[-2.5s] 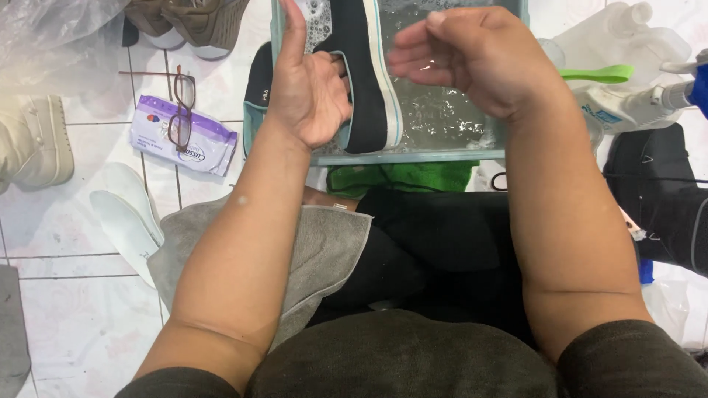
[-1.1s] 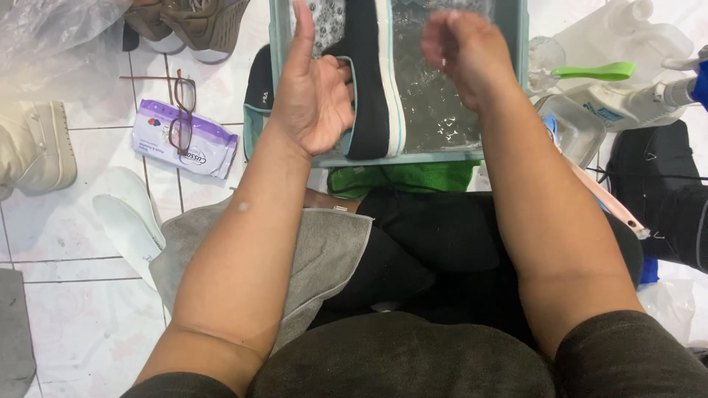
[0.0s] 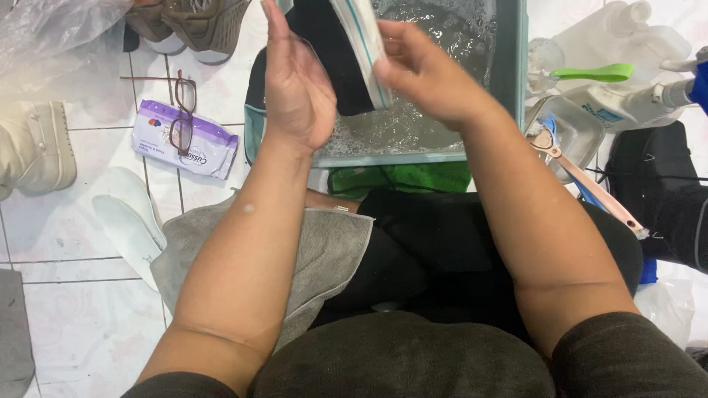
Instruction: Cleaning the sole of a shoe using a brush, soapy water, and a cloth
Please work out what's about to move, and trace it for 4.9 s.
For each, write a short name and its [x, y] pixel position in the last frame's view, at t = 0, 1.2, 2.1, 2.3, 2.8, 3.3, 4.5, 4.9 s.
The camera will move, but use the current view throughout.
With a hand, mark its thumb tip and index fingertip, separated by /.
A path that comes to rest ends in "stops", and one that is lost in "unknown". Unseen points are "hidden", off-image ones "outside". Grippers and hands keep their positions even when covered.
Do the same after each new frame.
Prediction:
black sneaker with white and teal sole: [343, 46] [329, 39] [335, 21] [336, 22] [372, 10] [318, 29] [330, 45] [247, 199]
left hand: [266, 10]/outside [255, 12]/outside [287, 23]/[287, 13] [276, 20]/[274, 7] [351, 43]/[345, 8] [290, 45]/[291, 21] [280, 62]/[276, 43] [109, 203]/[251, 140]
right hand: [375, 72]/[371, 36] [443, 56]/[446, 67] [427, 90]/[420, 75] [452, 82]/[447, 60] [422, 127]/[420, 105] [400, 174]/[403, 174] [391, 190]/[385, 172] [364, 226]/[355, 210]

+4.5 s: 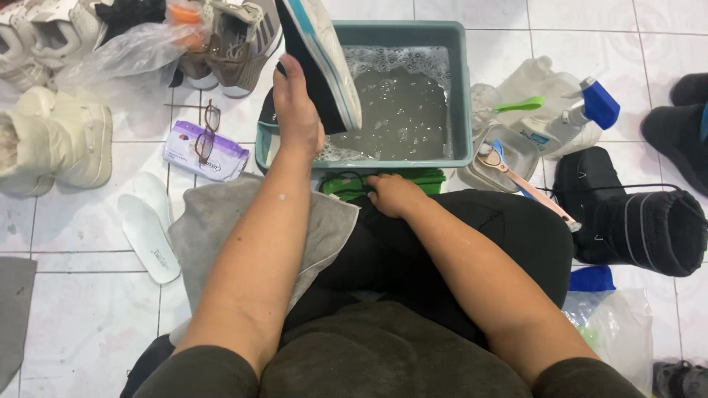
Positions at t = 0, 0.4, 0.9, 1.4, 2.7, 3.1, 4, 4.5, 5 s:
black sneaker with white and teal sole: [319, 61] [256, 124] [226, 216] [248, 249] [242, 246] [228, 262] [243, 254] [242, 249] [249, 249]
gray microfiber towel: [299, 234] [299, 234] [313, 273] [309, 280] [312, 287] [313, 277] [301, 287] [290, 288] [289, 291]
left hand: [285, 62]/[284, 65] [178, 107]/[262, 94] [180, 195]/[226, 215] [216, 214]/[236, 247] [225, 211]/[201, 245] [168, 258]/[169, 233] [182, 317]/[178, 264] [221, 347]/[223, 310] [241, 337]/[233, 338]
right hand: [370, 194]/[366, 182] [343, 203]/[337, 196] [372, 204]/[371, 207] [360, 248]/[369, 229] [361, 239]/[360, 227] [383, 241]/[386, 219] [353, 226]/[350, 210] [281, 244]/[283, 216] [279, 242]/[279, 210]

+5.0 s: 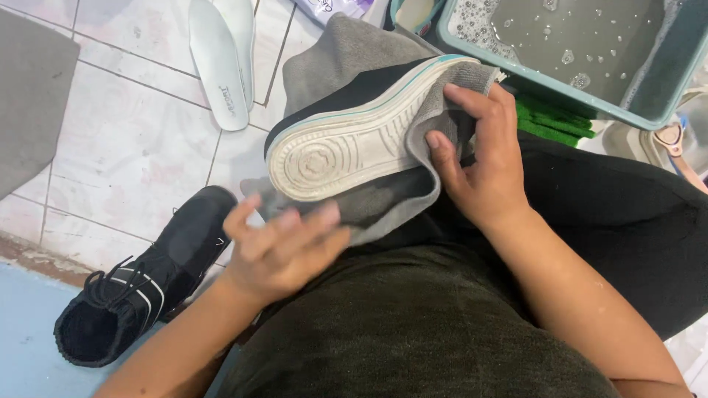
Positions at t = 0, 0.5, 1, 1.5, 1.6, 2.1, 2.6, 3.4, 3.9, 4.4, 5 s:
black sneaker with white and teal sole: [371, 130] [406, 94] [414, 101] [401, 104] [404, 105] [406, 109] [406, 116] [401, 116] [402, 115] [408, 118] [408, 121]
gray microfiber towel: [387, 197] [388, 161] [405, 152] [389, 140] [390, 142] [392, 135] [388, 136] stops
left hand: [354, 234]/[349, 233] [386, 153]/[361, 98] [415, 183]/[376, 68] [417, 171]/[377, 79] [416, 169]/[377, 81] [419, 164]/[375, 84] [419, 159]/[377, 87] [418, 163]/[377, 87] [420, 165]/[380, 86] [414, 165]/[376, 88] [413, 165]/[371, 90]
right hand: [436, 137]/[455, 94] [437, 147]/[457, 104] [555, 129]/[578, 139] [468, 101]/[460, 80] [470, 122]/[457, 102] [468, 119]/[459, 97] [481, 105]/[476, 88] [460, 98]/[465, 92] [461, 106]/[465, 98] [487, 119]/[494, 117] [532, 114]/[536, 108]

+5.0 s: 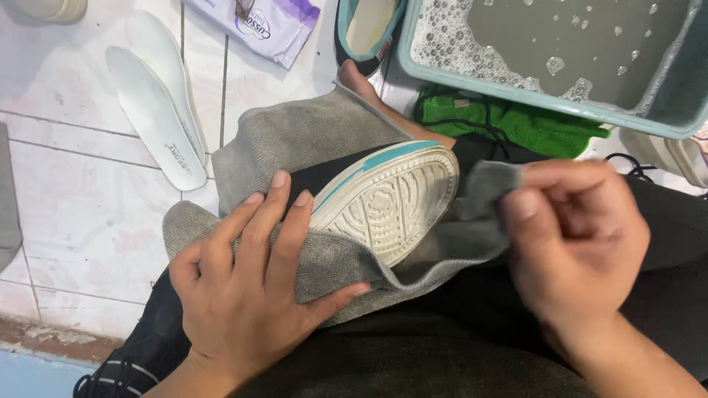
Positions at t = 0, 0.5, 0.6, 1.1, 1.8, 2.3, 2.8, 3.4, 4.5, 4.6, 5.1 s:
black sneaker with white and teal sole: [365, 205] [358, 201] [362, 197] [355, 201] [362, 219] [360, 214] [356, 219] [358, 210] [321, 175] [316, 154] [309, 128]
gray microfiber towel: [332, 260] [334, 261] [341, 260] [331, 246] [348, 233] [349, 257] [350, 261] [343, 253] [313, 213] [309, 196] [296, 181]
left hand: [371, 281]/[305, 196] [370, 276]/[304, 195] [371, 277]/[303, 195] [364, 269]/[301, 193] [362, 273]/[300, 202] [354, 271]/[296, 202] [355, 277]/[295, 212] [354, 272]/[295, 206] [318, 232]/[269, 154] [316, 221]/[267, 143] [306, 202]/[250, 117]
right hand: [515, 201]/[520, 187] [446, 267]/[413, 256] [463, 261]/[435, 250] [428, 270]/[408, 253] [421, 253]/[426, 250] [459, 142]/[456, 138] [455, 103]/[461, 87] [519, 48]/[509, 56] [451, 119]/[469, 109] [477, 136]/[492, 126] [487, 211]/[524, 194]

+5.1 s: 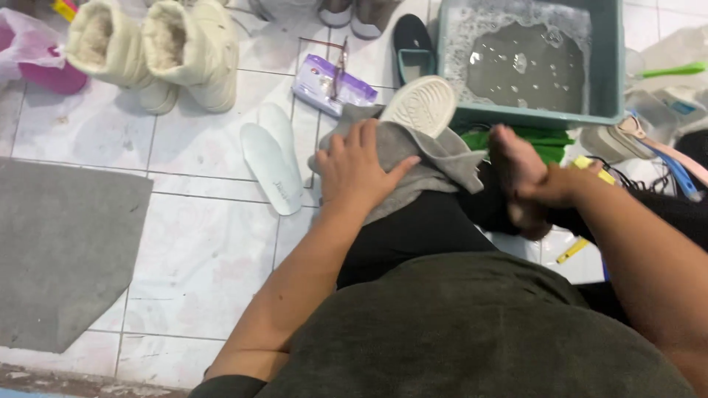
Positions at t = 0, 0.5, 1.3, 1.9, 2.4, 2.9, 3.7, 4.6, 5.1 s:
black sneaker with white and teal sole: [415, 113] [403, 100] [390, 118] [418, 92] [477, 123] [465, 176] [457, 170] [456, 161] [457, 163]
gray microfiber towel: [404, 151] [411, 148] [405, 168] [411, 154] [473, 171] [433, 175] [428, 155] [423, 152] [419, 157]
left hand: [416, 157]/[371, 121] [411, 146]/[363, 115] [404, 160]/[352, 131] [418, 140]/[369, 99] [466, 206]/[424, 124] [473, 229]/[435, 174] [466, 220]/[435, 164] [452, 219]/[432, 162] [457, 217]/[433, 164]
right hand: [517, 195]/[538, 187] [478, 220]/[467, 198] [506, 211]/[488, 186] [445, 151]/[446, 144] [587, 136]/[585, 129] [546, 170]/[547, 152] [494, 159]/[492, 148] [486, 162]/[492, 163] [482, 160]/[487, 158]

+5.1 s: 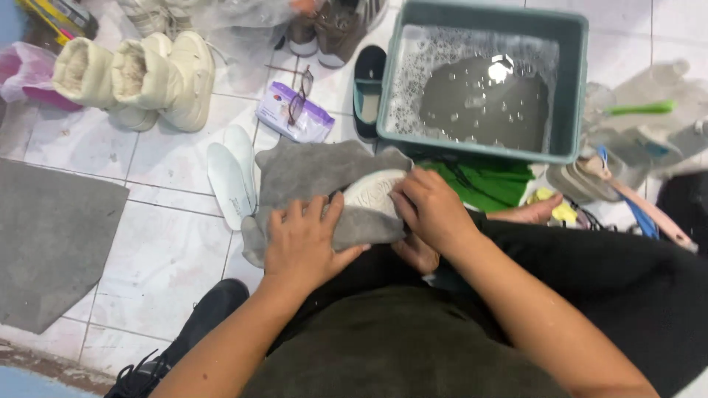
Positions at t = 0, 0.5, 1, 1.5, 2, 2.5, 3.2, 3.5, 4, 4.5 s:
right hand: [394, 194]/[400, 192] [393, 188]/[398, 185] [396, 194]/[402, 194] [395, 185]/[404, 187] [428, 179]/[430, 177] [408, 187]/[410, 178] [399, 186]/[404, 184] [399, 185]/[402, 183] [403, 187]/[408, 185] [403, 186]/[408, 181]

